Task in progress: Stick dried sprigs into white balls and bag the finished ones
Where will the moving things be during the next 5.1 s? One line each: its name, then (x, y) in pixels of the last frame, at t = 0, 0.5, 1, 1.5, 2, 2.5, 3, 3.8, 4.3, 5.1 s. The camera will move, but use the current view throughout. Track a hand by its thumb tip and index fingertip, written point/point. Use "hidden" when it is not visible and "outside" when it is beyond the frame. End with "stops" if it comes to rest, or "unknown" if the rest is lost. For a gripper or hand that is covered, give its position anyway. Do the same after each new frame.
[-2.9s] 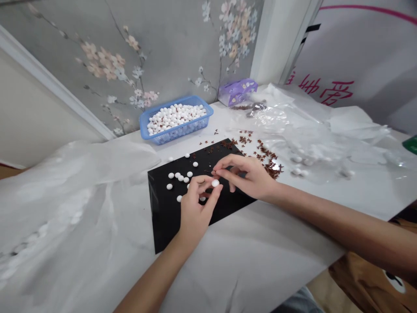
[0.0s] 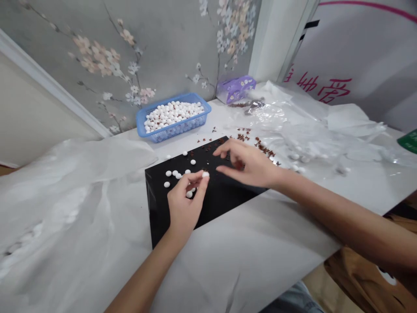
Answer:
white ball: (206, 175) (168, 168) (165, 170) hidden hidden hidden hidden hidden hidden hidden
white ball: (193, 162) (193, 162) (193, 162) (193, 162) (198, 165) (213, 171) (228, 177) (217, 181) (212, 178) (210, 178)
small brown dried sprig: hidden hidden hidden hidden (228, 157) (220, 157) (218, 162) (218, 157) (213, 171) (210, 174)
left hand: (205, 179)/(204, 175) (170, 169)/(171, 170) (165, 171)/(167, 168) (193, 173)/(197, 164) (202, 172)/(201, 173) (238, 200)/(238, 187) (238, 201)/(238, 186) (218, 188)/(219, 179) (212, 183)/(210, 179) (211, 184)/(208, 181)
right hand: (222, 168)/(218, 161) (243, 165)/(241, 164) (247, 153)/(243, 154) (243, 153)/(235, 154) (235, 157)/(229, 159) (224, 159)/(218, 160) (220, 159)/(219, 158) (220, 159)/(223, 156) (220, 175)/(218, 165) (219, 183)/(214, 172)

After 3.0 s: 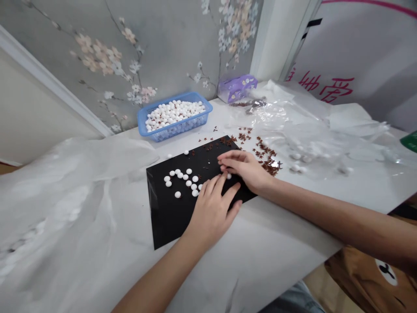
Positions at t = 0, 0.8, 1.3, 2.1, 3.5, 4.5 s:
white ball: (229, 176) (218, 180) (213, 177) (211, 177) (215, 180) (177, 172)
small brown dried sprig: (219, 161) (219, 156) (214, 170) (211, 173) hidden hidden
left hand: (239, 200)/(239, 185) (219, 187)/(220, 178) (213, 182)/(211, 178) (212, 183)/(209, 180) (216, 184)/(215, 184) (185, 172)/(185, 172)
right hand: (221, 158)/(220, 157) (221, 158)/(224, 155) (221, 174)/(219, 164) (220, 182)/(215, 171) (219, 184)/(214, 176) (247, 163)/(245, 164)

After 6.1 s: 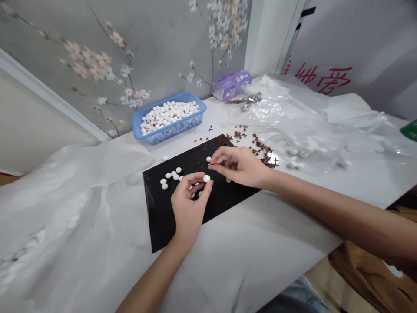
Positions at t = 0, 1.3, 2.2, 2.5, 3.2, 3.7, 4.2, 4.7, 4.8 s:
left hand: (212, 182)/(205, 177) (209, 184)/(206, 184) (209, 186)/(206, 185) (209, 186)/(207, 184) stops
right hand: (214, 169)/(214, 166) (210, 175)/(210, 177) (211, 186)/(209, 178) (213, 186)/(210, 180) (213, 185)/(210, 182) (213, 185)/(211, 182) (213, 186)/(214, 183) (213, 186)/(217, 184) (213, 187)/(217, 185)

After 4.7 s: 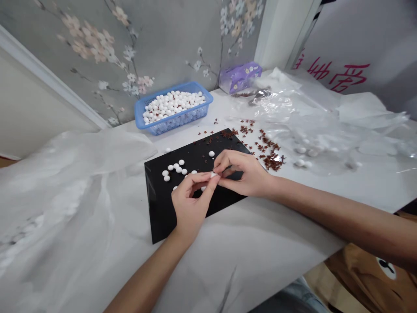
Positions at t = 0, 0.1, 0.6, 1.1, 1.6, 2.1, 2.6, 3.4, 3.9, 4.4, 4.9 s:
white ball: (214, 175) (215, 176) (217, 177) (214, 174) (200, 167) hidden hidden hidden hidden hidden hidden
white ball: (212, 154) (212, 154) (212, 154) (212, 154) (212, 154) (212, 154) (213, 160) (214, 171) (214, 170) (211, 170) (214, 172)
small brown dried sprig: hidden hidden hidden hidden hidden hidden (234, 138) (224, 144) (219, 156) (213, 161) (213, 166)
left hand: (216, 180)/(212, 179) (216, 180)/(213, 179) (218, 180)/(216, 180) (216, 179)/(209, 176) (204, 171)/(197, 163) (182, 165)/(184, 163) (212, 155)/(215, 150) (215, 176)/(210, 167) (213, 174)/(213, 170) (212, 176)/(209, 166) (214, 177)/(215, 174)
right hand: (217, 180)/(222, 178) (217, 181)/(222, 179) (217, 183)/(223, 176) (216, 179)/(217, 163) (242, 144)/(245, 139) (259, 152)/(255, 155) (237, 140)/(236, 139) (228, 148)/(224, 149) (221, 158)/(220, 154) (216, 162)/(216, 161) (216, 165)/(216, 167)

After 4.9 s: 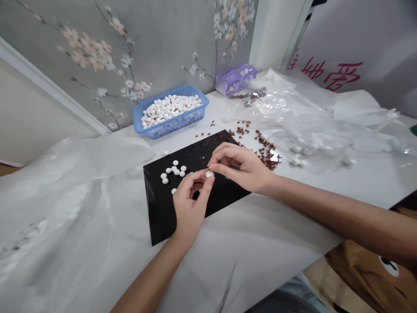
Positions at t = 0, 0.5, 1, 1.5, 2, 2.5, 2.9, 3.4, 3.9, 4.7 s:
white ball: (210, 174) (208, 174) (208, 175) (210, 177) (212, 177) (182, 174) hidden hidden hidden hidden
white ball: (166, 152) (166, 152) (166, 152) (166, 152) (166, 152) (166, 152) (166, 152) (164, 155) (163, 157) (208, 171)
small brown dried sprig: hidden hidden hidden hidden hidden hidden hidden (237, 152) (214, 167) (212, 152)
left hand: (211, 179)/(211, 176) (210, 178)/(210, 174) (211, 178)/(211, 175) (213, 179)/(213, 176) (215, 181)/(215, 178) (189, 174)/(190, 172) (179, 172)/(177, 168) (171, 161)/(172, 154) (164, 160)/(166, 157) (208, 172)/(209, 167)
right hand: (211, 167)/(212, 169) (215, 172)/(210, 173) (215, 179)/(211, 176) (215, 181)/(216, 181) (216, 182)/(216, 178) (248, 156)/(246, 155) (250, 159)/(246, 161) (245, 153)/(238, 156) (220, 168)/(216, 171) (222, 157)/(211, 156)

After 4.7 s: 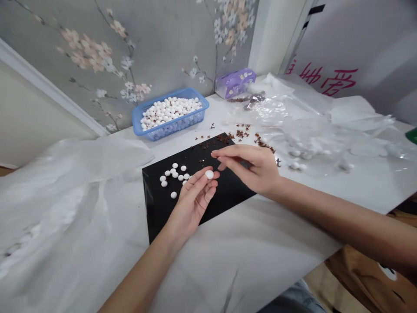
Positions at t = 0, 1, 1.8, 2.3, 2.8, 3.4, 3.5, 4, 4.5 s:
white ball: (209, 175) (214, 187) (209, 187) (208, 187) (187, 182) hidden hidden hidden hidden
small brown dried sprig: (214, 156) (213, 181) (208, 182) hidden hidden hidden hidden hidden hidden
bunch of white balls: (176, 177) (176, 177) (176, 177) (176, 177) (176, 177) (178, 186) (174, 185) (162, 183) hidden
left hand: (208, 175)/(210, 170) (213, 189)/(212, 186) (207, 187)/(207, 185) (207, 187)/(205, 184) (191, 185)/(189, 181) (162, 176)/(168, 169) (162, 174)/(169, 167) (161, 183)/(159, 171) (157, 181)/(155, 165)
right hand: (224, 161)/(212, 160) (219, 181)/(216, 182) (215, 191)/(210, 183) (214, 191)/(209, 186) (218, 178)/(211, 163) (182, 219)/(180, 166) (174, 215)/(174, 165) (165, 190)/(158, 175) (160, 190)/(154, 177)

